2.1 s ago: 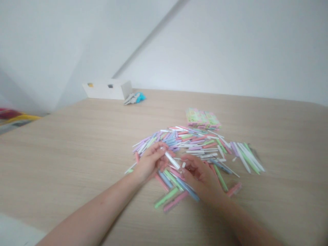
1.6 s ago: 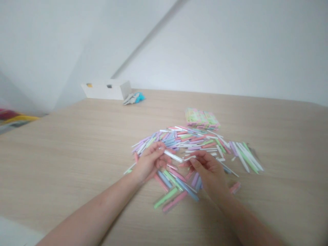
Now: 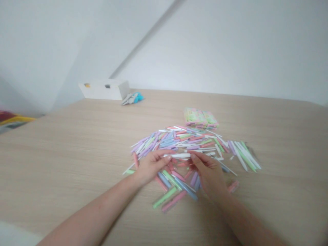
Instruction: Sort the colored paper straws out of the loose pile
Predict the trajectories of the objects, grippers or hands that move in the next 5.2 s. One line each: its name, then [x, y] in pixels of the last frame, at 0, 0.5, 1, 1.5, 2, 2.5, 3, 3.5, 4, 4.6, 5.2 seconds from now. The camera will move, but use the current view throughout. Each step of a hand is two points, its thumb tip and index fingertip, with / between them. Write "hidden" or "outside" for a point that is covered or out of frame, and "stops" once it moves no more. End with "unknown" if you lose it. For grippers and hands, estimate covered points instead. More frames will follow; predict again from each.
white pen front barrel: [177, 156] [178, 157] [177, 157] [173, 148] [172, 147] [172, 148] [172, 148] [173, 149] [174, 151] [175, 154] [179, 161]
thin white pen refill: hidden hidden hidden [190, 160] [182, 159] stops
thin white pen refill: hidden hidden hidden hidden hidden hidden [198, 151] [196, 146] [195, 153] [194, 157] [191, 163]
left hand: [173, 158]/[177, 154] [173, 158]/[176, 154] [175, 159]/[177, 157] [169, 151]/[169, 154] [168, 151]/[167, 155] [168, 151]/[164, 156] [168, 150]/[162, 157] [168, 151]/[162, 157] [169, 153]/[164, 158] [169, 154]/[167, 158] [175, 161]/[175, 164]
right hand: [192, 155]/[188, 152] [192, 157]/[189, 153] [191, 157]/[189, 154] [201, 149]/[198, 149] [196, 155]/[191, 153] [193, 156]/[191, 157] [191, 154]/[189, 157] [196, 147]/[196, 144] [197, 154]/[195, 148] [197, 159]/[195, 157] [191, 165]/[189, 164]

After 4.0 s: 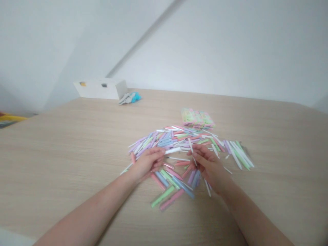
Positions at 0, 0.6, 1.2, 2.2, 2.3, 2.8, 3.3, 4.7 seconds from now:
white pen front barrel: [172, 150] [173, 153] [177, 160] [174, 157] [174, 158] [175, 158] [174, 158] [170, 150]
thin white pen refill: [192, 152] [191, 156] [188, 161] [188, 156] [188, 155] [188, 156] [186, 154] [181, 146]
left hand: [166, 152]/[162, 157] [167, 154]/[165, 157] [172, 160]/[173, 163] [168, 157]/[167, 159] [169, 157]/[168, 159] [170, 160]/[171, 163] [171, 160]/[172, 163] [166, 152]/[164, 156]
right hand: [194, 153]/[192, 147] [194, 158]/[192, 156] [189, 164]/[186, 162] [196, 155]/[196, 154] [196, 154]/[196, 153] [194, 154]/[195, 153] [195, 151]/[193, 150] [180, 149]/[179, 151]

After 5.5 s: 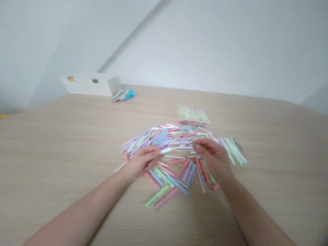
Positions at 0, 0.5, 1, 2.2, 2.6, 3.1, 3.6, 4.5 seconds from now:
white pen front barrel: [165, 150] [166, 152] [166, 152] [167, 155] [168, 154] [168, 155] [168, 153] [162, 144]
thin white pen refill: [177, 148] [177, 150] [178, 150] [180, 154] [181, 150] [181, 151] [181, 150] [172, 139]
left hand: [160, 152]/[161, 154] [161, 154]/[162, 155] [162, 154]/[162, 155] [165, 158]/[166, 158] [164, 157]/[167, 157] [164, 159]/[166, 158] [165, 157]/[167, 157] [158, 148]/[159, 149]
right hand: [195, 145]/[194, 143] [196, 147]/[194, 144] [196, 148]/[194, 145] [189, 154]/[190, 153] [192, 147]/[190, 146] [191, 149]/[192, 148] [193, 146]/[192, 144] [201, 146]/[196, 144]

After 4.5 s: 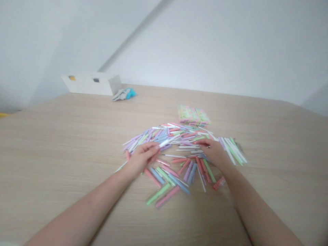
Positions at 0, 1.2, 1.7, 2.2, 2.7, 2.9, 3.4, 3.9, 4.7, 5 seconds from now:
short white pen tube: hidden [203, 137] [194, 151] [202, 155] [202, 154] [202, 147] [203, 143] [197, 153] stops
right hand: [202, 145]/[196, 144] [206, 140]/[203, 139] [199, 153]/[193, 150] [211, 155]/[207, 156] [204, 154]/[204, 157] [206, 151]/[206, 153] [206, 148]/[200, 145] [199, 154]/[196, 153] [197, 134]/[196, 132] [197, 135]/[196, 134]

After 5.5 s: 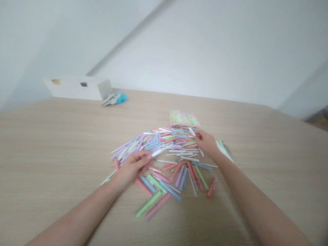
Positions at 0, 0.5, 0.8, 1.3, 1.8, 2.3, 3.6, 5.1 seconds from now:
white pen front barrel: [156, 153] [158, 156] [159, 160] [161, 161] [162, 165] [160, 166] [160, 168] [157, 162]
thin white pen refill: [167, 148] [169, 152] [171, 156] [173, 159] [174, 163] hidden hidden [175, 159]
white pen rear barrel: [193, 133] [192, 151] [202, 149] [196, 154] [186, 161] [182, 165] [176, 168] [198, 155]
left hand: [153, 157]/[153, 157] [153, 159]/[155, 158] [155, 162]/[156, 161] [156, 165]/[158, 162] [159, 168]/[162, 165] [160, 169]/[163, 167] [158, 170]/[166, 167] [155, 164]/[157, 160]
right hand: [195, 137]/[193, 135] [196, 152]/[194, 148] [207, 150]/[204, 147] [201, 156]/[198, 151] [189, 164]/[189, 160] [184, 168]/[184, 163] [184, 164]/[184, 176] [203, 149]/[202, 153]

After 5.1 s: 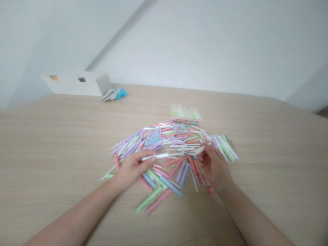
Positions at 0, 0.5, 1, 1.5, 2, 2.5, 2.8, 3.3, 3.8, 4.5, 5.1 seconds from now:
white pen front barrel: [156, 157] [157, 158] [156, 157] [158, 160] [161, 165] [161, 162] [160, 162] [155, 156] [160, 161] [160, 165] [161, 167]
thin white pen refill: [175, 154] [177, 156] [183, 155] [174, 173] [183, 189] [181, 193] [180, 192] [181, 195] [185, 198] [177, 191] [166, 186]
white pen rear barrel: [200, 150] [195, 154] [208, 150] [191, 158] [181, 163] [178, 167] [178, 167] [180, 168] [184, 167] [189, 163] [185, 163]
left hand: [155, 160]/[157, 155] [156, 161]/[159, 158] [155, 160]/[158, 158] [157, 161]/[157, 160] [161, 165]/[160, 164] [161, 164]/[161, 156] [159, 164]/[159, 151] [152, 153]/[151, 145] [157, 159]/[157, 155] [157, 164]/[164, 159] [158, 167]/[165, 160]
right hand: [205, 143]/[204, 148] [189, 155]/[184, 153] [197, 147]/[197, 149] [181, 161]/[183, 162] [173, 161]/[174, 175] [169, 167]/[166, 170] [169, 167]/[166, 169] [171, 168]/[168, 167] [175, 167]/[172, 168] [179, 164]/[175, 164] [176, 167]/[172, 163]

